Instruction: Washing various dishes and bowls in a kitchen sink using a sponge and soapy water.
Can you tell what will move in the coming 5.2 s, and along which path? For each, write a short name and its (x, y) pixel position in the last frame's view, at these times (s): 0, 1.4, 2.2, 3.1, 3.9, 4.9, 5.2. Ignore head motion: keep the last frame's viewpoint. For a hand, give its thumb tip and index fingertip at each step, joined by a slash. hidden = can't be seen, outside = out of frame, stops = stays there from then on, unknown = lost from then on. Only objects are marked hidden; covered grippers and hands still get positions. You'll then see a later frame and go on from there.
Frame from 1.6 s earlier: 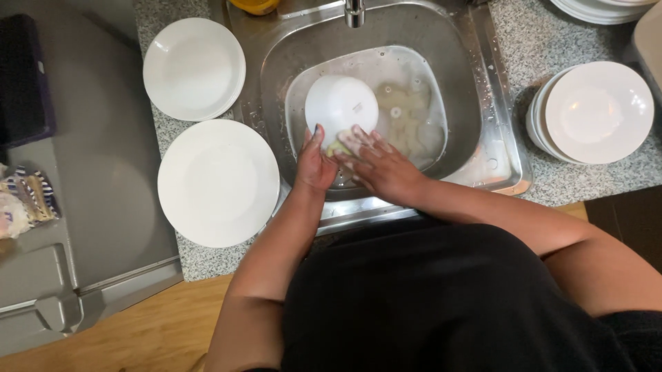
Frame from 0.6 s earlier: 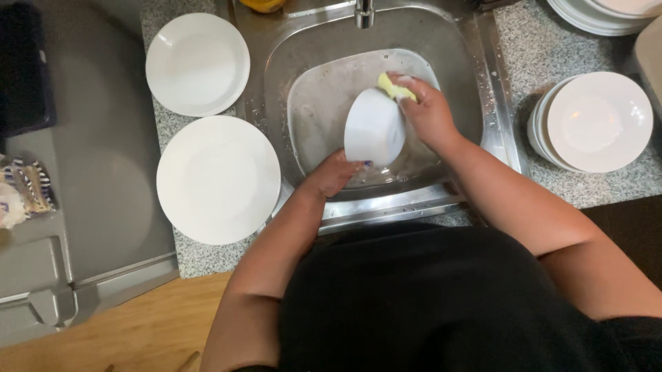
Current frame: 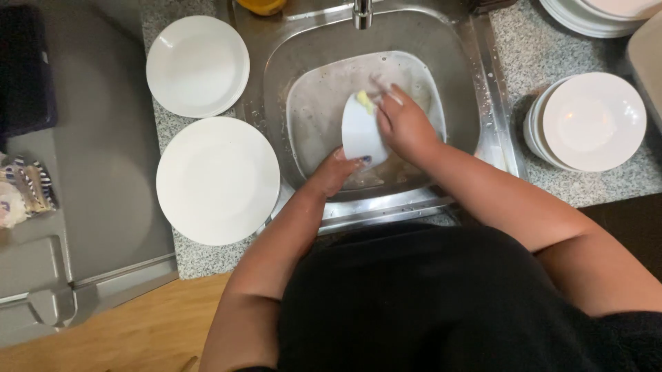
white bowl: (363, 130) (345, 120) (366, 144) (368, 142) (372, 139) (367, 136) (363, 142)
yellow-green sponge: (365, 101) (373, 119) (401, 120) (360, 129) (350, 122) (344, 145) (347, 133)
left hand: (362, 162)/(369, 147) (342, 135)/(349, 119) (328, 125)/(352, 123) (337, 128)/(345, 108) (337, 126)/(342, 106) (330, 126)/(335, 107) (330, 127)/(336, 109)
right hand: (379, 111)/(372, 98) (368, 147)/(373, 115) (395, 120)/(391, 127) (371, 148)/(373, 142) (358, 165)/(351, 133) (362, 169)/(345, 146) (365, 162)/(350, 146)

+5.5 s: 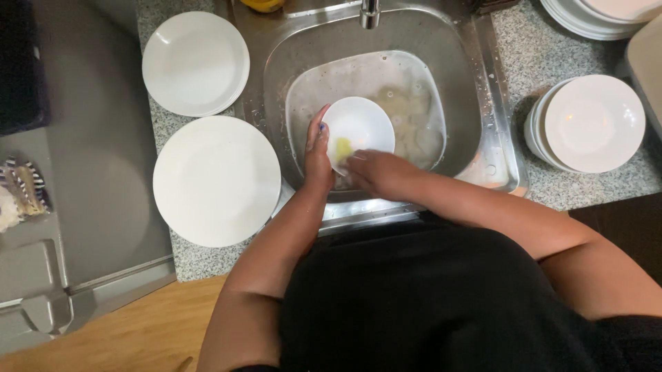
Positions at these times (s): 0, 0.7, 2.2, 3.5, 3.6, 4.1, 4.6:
white bowl: (358, 135) (359, 134) (380, 128) (543, 83) (548, 73) (569, 62) (572, 65)
yellow-green sponge: (343, 150) (358, 158) (419, 125) (553, 225) (563, 221) hidden hidden
stack of white bowls: (591, 124) (591, 124) (591, 124) (591, 124) (591, 124) (584, 150) (590, 157)
left hand: (325, 126)/(328, 107) (324, 127)/(329, 107) (376, 160)/(375, 152) (540, 133)/(547, 133) (542, 122)/(551, 122) (566, 109)/(581, 104) (564, 157)/(547, 124)
right hand: (363, 182)/(358, 176) (357, 189)/(346, 162) (422, 106)/(406, 104) (572, 211)/(550, 212) (582, 210)/(563, 210) (653, 171)/(637, 159) (654, 165)/(637, 151)

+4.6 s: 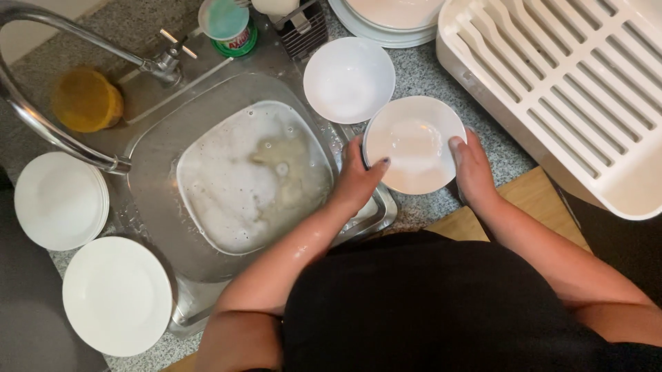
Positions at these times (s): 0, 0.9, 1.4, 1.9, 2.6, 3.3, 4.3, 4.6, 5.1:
yellow-green sponge: hidden hidden hidden hidden (475, 143) (465, 142) (338, 191) (227, 236) (186, 229)
stack of white bowls: (415, 145) (357, 71) (364, 93) (407, 136) (411, 137) (412, 143) (422, 120) stops
large white plate: (118, 297) (118, 297) (118, 297) (118, 297) (118, 297) (118, 297) (118, 297) (118, 297) (138, 276)
left hand: (382, 159)/(360, 133) (318, 94)/(311, 71) (329, 120)/(325, 100) (371, 161)/(367, 131) (368, 154)/(359, 125) (375, 142)/(365, 117) (324, 185)/(308, 156) (198, 251)/(169, 230) (125, 293)/(85, 295)
right hand: (455, 140)/(446, 128) (396, 62)/(392, 52) (403, 81)/(401, 67) (446, 131)/(448, 107) (461, 148)/(460, 141) (454, 149)/(471, 131) (335, 197)/(326, 181) (232, 244)/(206, 237) (178, 243)/(177, 222)

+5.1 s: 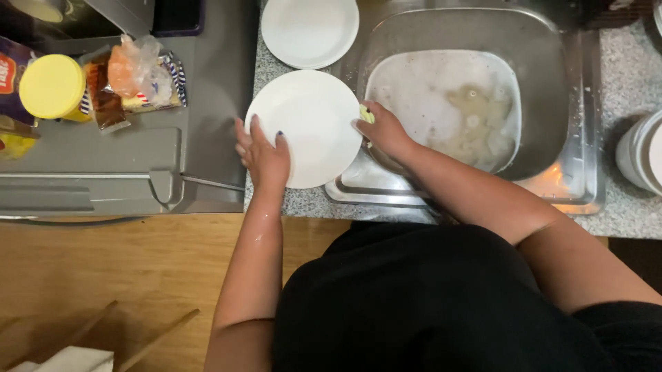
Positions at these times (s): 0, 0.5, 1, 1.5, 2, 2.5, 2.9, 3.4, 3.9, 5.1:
yellow-green sponge: (366, 116) (398, 117) (458, 70) hidden hidden hidden (539, 56) (465, 62) (495, 64) (502, 123)
large white plate: (304, 128) (332, 132) (441, 104) (456, 113) (454, 108) (462, 93) (477, 101) (458, 104) (450, 93) (458, 99)
left hand: (280, 136)/(251, 114) (286, 136)/(263, 117) (400, 120)/(409, 120) (401, 108)/(412, 110) (397, 105)/(411, 108) (387, 97)/(407, 97) (414, 109)/(421, 108) (409, 108)/(416, 105) (396, 99)/(407, 95) (388, 97)/(408, 95)
right hand: (355, 122)/(359, 105) (385, 117)/(383, 102) (442, 99)/(458, 61) (438, 95)/(457, 55) (434, 90)/(457, 43) (509, 128)/(469, 109) (509, 73)/(510, 69) (455, 93)/(454, 62) (483, 86)/(494, 51) (491, 134)/(483, 125)

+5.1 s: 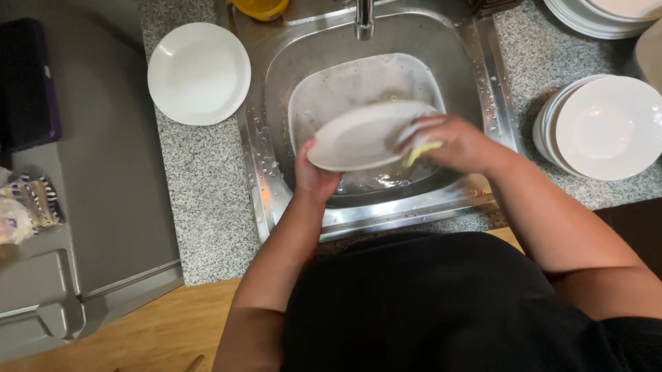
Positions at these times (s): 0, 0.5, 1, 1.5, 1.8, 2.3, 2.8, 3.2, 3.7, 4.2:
yellow-green sponge: (419, 152) (384, 121) (379, 98) (355, 92) (330, 156) (339, 103) (391, 88) (334, 107) (343, 161) (354, 159)
large white plate: (372, 135) (370, 125) (380, 134) (381, 130) (370, 126) (390, 140) (374, 126) (383, 133) (359, 118) (359, 116)
left hand: (309, 138)/(331, 127) (314, 134)/(335, 126) (320, 136)/(346, 131) (319, 134)/(345, 128) (311, 135)/(338, 126) (323, 135)/(353, 129) (309, 134)/(339, 125) (315, 136)/(342, 127) (303, 136)/(327, 124) (300, 135)/(324, 123)
right hand: (413, 163)/(401, 158) (388, 148)/(387, 111) (378, 144)/(381, 103) (357, 140)/(358, 96) (350, 208)/(333, 165) (345, 164)/(346, 111) (387, 144)/(393, 94) (348, 163)/(341, 117) (366, 214)/(349, 169) (376, 211)/(359, 167)

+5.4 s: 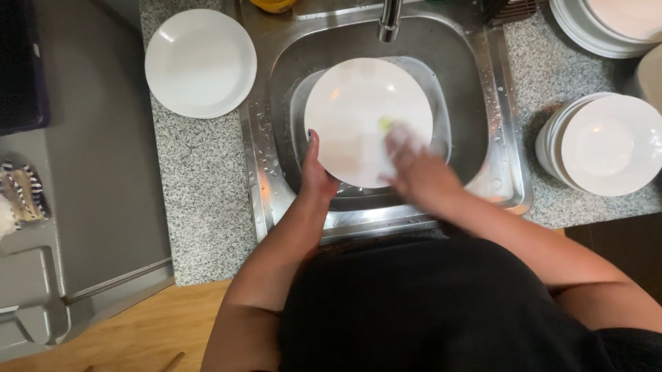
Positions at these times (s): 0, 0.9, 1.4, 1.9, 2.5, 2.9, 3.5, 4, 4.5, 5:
yellow-green sponge: (388, 126) (395, 106) (406, 75) (433, 116) (381, 148) (349, 163) (335, 134) (290, 42) (286, 30) (321, 25)
large white plate: (368, 123) (377, 125) (379, 132) (374, 130) (314, 171) (291, 180) (269, 168) stops
small white plate: (201, 63) (201, 63) (201, 63) (201, 63) (201, 63) (201, 63) (201, 63) (212, 42) (210, 39) (236, 45)
left hand: (309, 133)/(333, 124) (313, 132)/(340, 123) (317, 132)/(344, 125) (314, 134)/(339, 126) (263, 185)/(241, 165) (253, 192)/(221, 172) (258, 171)/(232, 146) (209, 69)/(179, 63) (196, 70)/(179, 63) (225, 68)/(210, 55)
right hand: (386, 173)/(399, 133) (392, 162)/(390, 123) (390, 127)/(398, 86) (415, 157)/(422, 122) (376, 162)/(383, 135) (348, 178)/(347, 154) (329, 146)/(333, 127) (279, 49)/(286, 28) (276, 42)/(280, 16) (320, 37)/(321, 12)

